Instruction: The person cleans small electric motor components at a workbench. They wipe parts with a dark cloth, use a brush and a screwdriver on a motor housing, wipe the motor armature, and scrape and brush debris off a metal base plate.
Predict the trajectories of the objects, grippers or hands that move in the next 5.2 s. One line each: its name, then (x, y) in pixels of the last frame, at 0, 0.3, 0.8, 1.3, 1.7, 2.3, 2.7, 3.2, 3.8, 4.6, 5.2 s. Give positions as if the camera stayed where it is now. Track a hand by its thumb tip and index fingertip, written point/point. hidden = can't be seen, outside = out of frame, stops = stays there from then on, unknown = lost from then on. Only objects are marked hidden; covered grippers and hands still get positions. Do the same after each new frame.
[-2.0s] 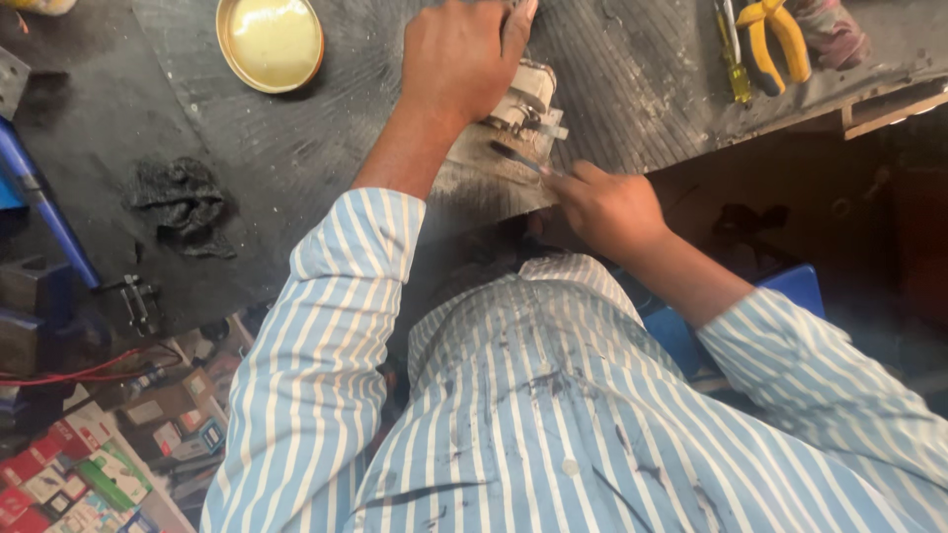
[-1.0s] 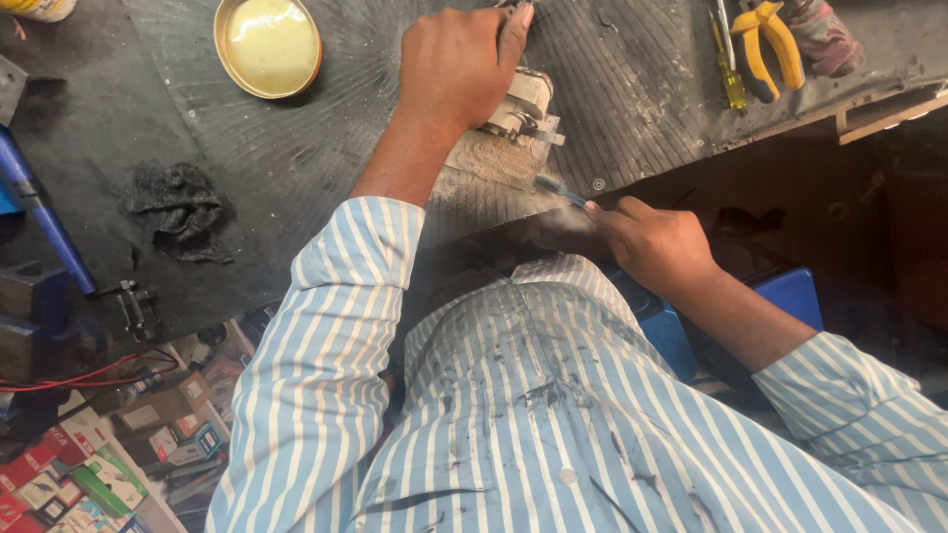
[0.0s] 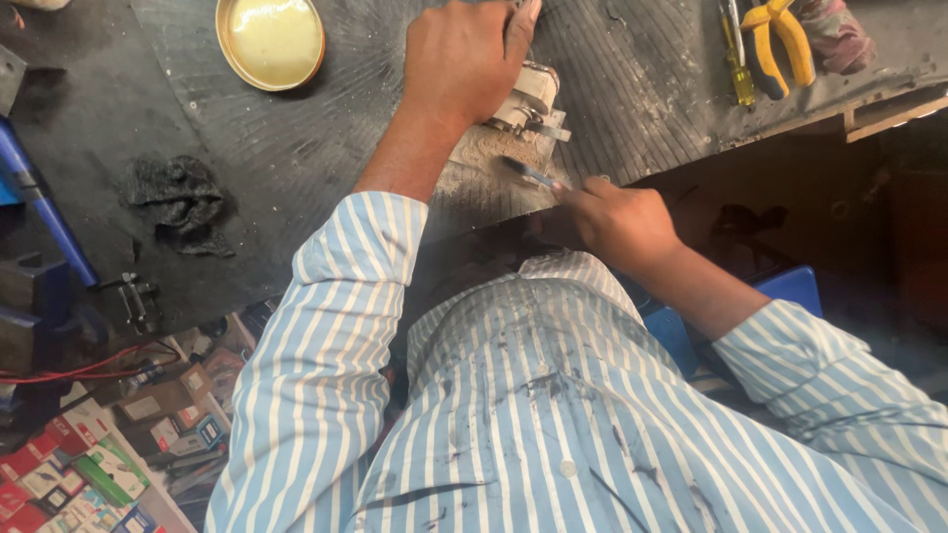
blue toothbrush: (539, 176) (567, 196) (565, 181) (548, 189) (574, 187) (523, 156) (544, 150) (575, 146) (565, 142) (561, 142) (534, 149)
left hand: (538, 3)/(510, 26) (541, 5)/(512, 25) (541, 1)/(514, 14) (541, 5)/(511, 26) (544, 0)/(512, 19) (540, 3)/(507, 27) (541, 4)/(508, 33) (537, 2)/(515, 12) (535, 3)/(514, 6) (528, 1)/(503, 23) (525, 2)/(491, 35)
right hand: (582, 216)/(564, 191) (607, 230)/(586, 209) (604, 213)/(584, 194) (592, 222)/(567, 200) (604, 216)/(590, 198) (569, 191)/(552, 175) (580, 179)/(565, 165) (624, 170)/(599, 154) (619, 159)/(590, 144) (611, 165)/(587, 149) (593, 166)/(560, 144)

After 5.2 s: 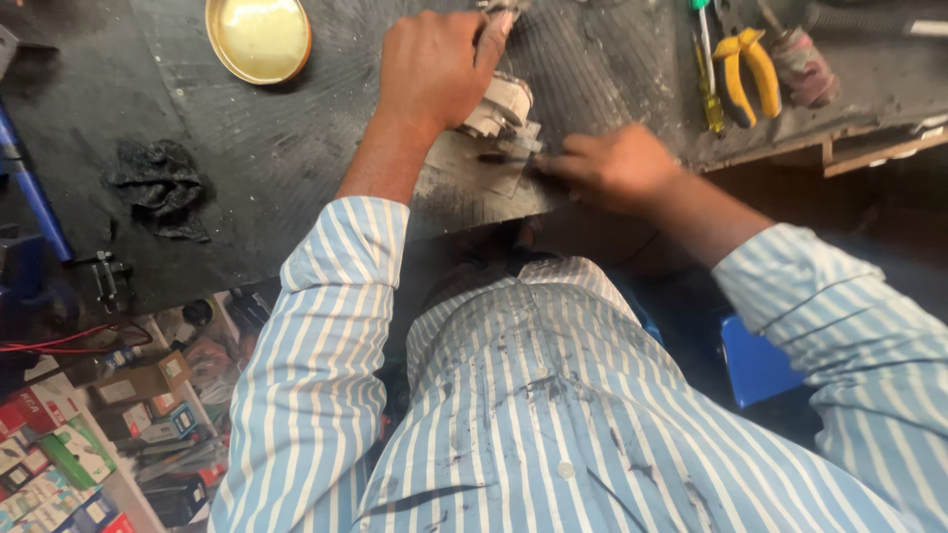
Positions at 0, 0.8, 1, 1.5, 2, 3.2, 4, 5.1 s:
blue toothbrush: (518, 160) (547, 182) (500, 156) (520, 167) (534, 180) (504, 170) (524, 188) (483, 181)
left hand: (512, 18)/(480, 47) outside/(472, 19) (511, 12)/(483, 37) (534, 113)/(506, 76) (527, 118)/(499, 80) (534, 112)/(495, 85) (522, 46)/(501, 68) (522, 45)/(498, 71)
right hand: (574, 181)/(543, 157) (572, 207)/(558, 192) (535, 190)/(522, 173) (547, 199)/(536, 188) (562, 217)/(556, 203) (537, 203)/(527, 190) (551, 217)/(544, 204) (517, 226)/(502, 198)

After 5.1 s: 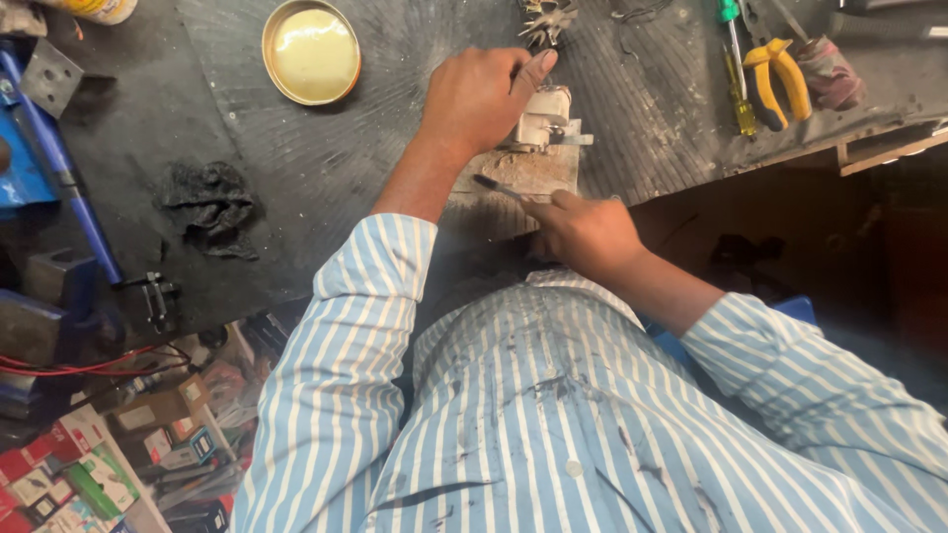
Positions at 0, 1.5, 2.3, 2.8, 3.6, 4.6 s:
blue toothbrush: (510, 192) (532, 182) (532, 176) (543, 173) (584, 188) (572, 179)
right hand: (544, 235)/(530, 208) (574, 216)/(555, 193) (563, 203)/(549, 189) (574, 200)/(566, 189) (621, 215)/(598, 196) (602, 211)/(588, 189)

